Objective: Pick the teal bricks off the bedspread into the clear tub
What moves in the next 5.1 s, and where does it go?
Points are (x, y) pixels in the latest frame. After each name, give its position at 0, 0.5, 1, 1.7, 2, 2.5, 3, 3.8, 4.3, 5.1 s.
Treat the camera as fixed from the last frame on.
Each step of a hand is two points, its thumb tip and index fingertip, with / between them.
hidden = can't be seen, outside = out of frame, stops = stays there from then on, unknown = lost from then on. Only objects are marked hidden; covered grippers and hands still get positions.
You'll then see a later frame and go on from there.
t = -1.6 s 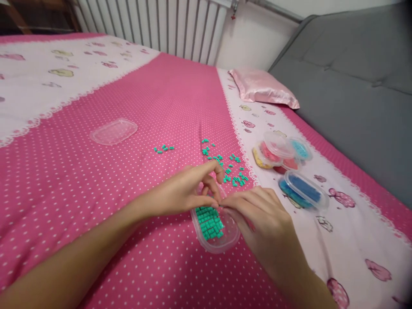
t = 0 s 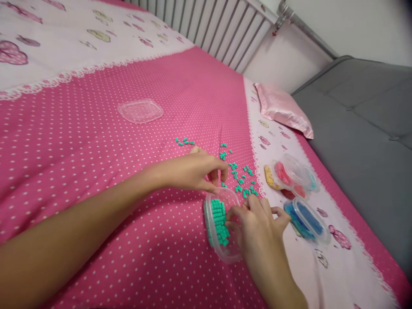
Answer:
small teal brick: (181, 144) (176, 144) (192, 162) (227, 199) (225, 203) hidden hidden hidden hidden hidden
small teal brick: (185, 139) hidden hidden hidden hidden hidden hidden (229, 201) (223, 203) hidden
left hand: (220, 193)/(222, 187) (179, 144)/(177, 142) (180, 138)/(172, 140) (237, 205)/(228, 203) (226, 189)/(222, 186) (219, 182)/(216, 181) (219, 181)/(216, 182) (246, 204)/(242, 194) (238, 210)/(235, 193) (226, 184)/(224, 182)
right hand: (235, 214)/(230, 219) (241, 222)/(244, 220) (246, 203)/(242, 205) (232, 204)/(230, 205) (228, 207)/(223, 201) (218, 220)/(212, 218) (220, 220)/(212, 219) (237, 201)/(235, 202) (235, 210)/(228, 207) (223, 221)/(218, 225)

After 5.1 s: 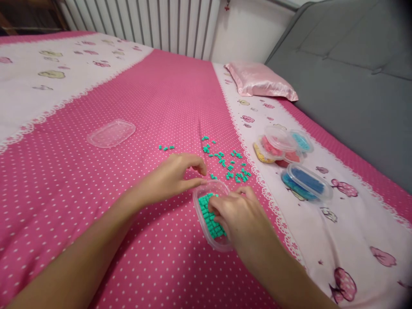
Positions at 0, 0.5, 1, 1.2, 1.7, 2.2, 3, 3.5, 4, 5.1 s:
left hand: (207, 180)/(206, 178) (210, 181)/(206, 179) (207, 180)/(205, 179) (205, 178)/(205, 179) (205, 178)/(205, 178) (206, 177)/(204, 178) (206, 177)/(204, 177) (206, 177)/(204, 177) (196, 168)/(194, 168) (167, 149)/(163, 149)
right hand: (219, 214)/(214, 219) (218, 213)/(217, 222) (205, 215)/(210, 225) (206, 213)/(209, 225) (210, 210)/(209, 221) (211, 209)/(210, 217) (213, 216)/(206, 209) (218, 213)/(211, 210) (218, 211)/(216, 214) (240, 196)/(238, 197)

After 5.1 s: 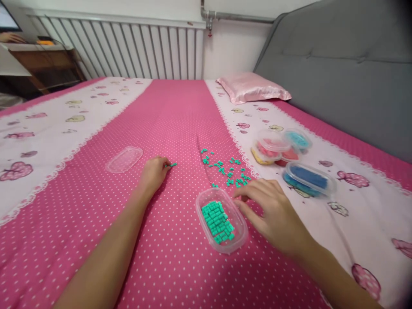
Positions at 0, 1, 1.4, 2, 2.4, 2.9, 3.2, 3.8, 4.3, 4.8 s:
left hand: (172, 165)/(169, 166) (216, 198)/(217, 194) (216, 191)/(215, 188) (217, 191)/(215, 189) (221, 195)/(219, 192) (223, 197)/(223, 195) (223, 198)/(222, 196) (223, 199)/(222, 195) (230, 215)/(229, 191) (213, 184)/(211, 183)
right hand: (237, 200)/(236, 202) (225, 200)/(221, 203) (221, 206)/(220, 205) (227, 206)/(225, 208) (231, 210)/(230, 216) (229, 212)/(230, 222) (229, 212)/(229, 219) (234, 209)/(231, 209) (225, 206)/(223, 208) (229, 231)/(235, 243)

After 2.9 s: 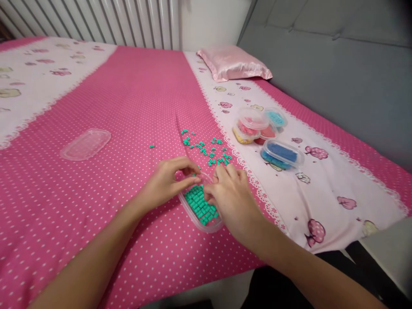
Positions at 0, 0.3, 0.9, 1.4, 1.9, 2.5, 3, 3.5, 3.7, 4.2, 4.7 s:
small teal brick: (152, 147) (152, 147) (152, 147) (152, 147) (152, 147) (152, 147) (152, 147) (152, 147) (152, 148) (151, 152) (201, 185)
left hand: (200, 178)/(201, 177) (201, 179)/(201, 177) (201, 180)/(200, 176) (207, 194)/(206, 171) (189, 166)/(188, 165) (195, 176)/(194, 173) (196, 176)/(195, 174) (195, 175)/(194, 173) (175, 159)/(175, 159) (152, 152)/(156, 152) (199, 185)/(197, 174)
right hand: (208, 193)/(209, 202) (208, 192)/(208, 199) (212, 189)/(209, 189) (202, 187)/(200, 188) (208, 210)/(213, 219) (209, 215)/(210, 223) (207, 212)/(206, 219) (207, 210)/(207, 221) (207, 201)/(209, 212) (220, 179)/(219, 183) (204, 183)/(199, 182)

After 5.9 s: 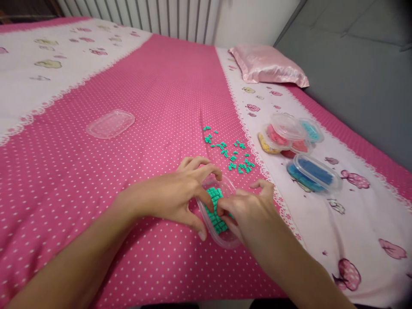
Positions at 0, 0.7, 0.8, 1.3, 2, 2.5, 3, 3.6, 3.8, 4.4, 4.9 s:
clear plastic tub: (220, 212) (221, 212) (220, 211) (224, 210) (224, 212) (224, 215) stops
left hand: (207, 238)/(211, 220) (208, 233)/(209, 221) (210, 231)/(209, 221) (210, 226)/(214, 214) (212, 220)/(223, 209) (212, 224)/(228, 217) (210, 230)/(217, 220) (213, 232)/(216, 220) (212, 228)/(215, 219) (212, 236)/(214, 221) (215, 232)/(215, 218)
right hand: (225, 215)/(225, 224) (223, 213)/(221, 222) (225, 212)/(221, 220) (232, 200)/(231, 205) (242, 174)/(234, 172) (246, 173)/(239, 166) (230, 209)/(229, 221) (232, 210)/(223, 214) (231, 209)/(223, 215) (232, 210)/(224, 217) (231, 213)/(225, 217)

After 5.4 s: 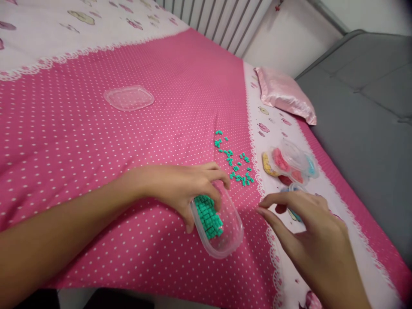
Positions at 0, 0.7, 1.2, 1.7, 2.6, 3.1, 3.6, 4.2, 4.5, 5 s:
clear plastic tub: (217, 219) (211, 219) (208, 222) (207, 226) (206, 227) (205, 227) (209, 223) (208, 218) (208, 217) (206, 210)
small teal brick: hidden (238, 177) (220, 213) (216, 213) hidden hidden hidden hidden hidden hidden
small teal brick: hidden hidden hidden hidden hidden hidden hidden (237, 177) (236, 178) (236, 192)
left hand: (194, 234)/(214, 216) (178, 232)/(214, 209) (175, 241)/(213, 212) (177, 247)/(206, 212) (178, 242)/(200, 215) (177, 244)/(197, 214) (174, 241)/(203, 210) (169, 255)/(218, 211) (170, 257)/(214, 209) (175, 245)/(211, 200)
right hand: (258, 205)/(260, 208) (232, 176)/(229, 175) (227, 215)/(216, 209) (228, 211)/(220, 216) (224, 209)/(217, 212) (226, 209)/(218, 214) (252, 194)/(250, 191) (233, 178)/(229, 173) (232, 177)/(227, 175) (240, 195)/(235, 190)

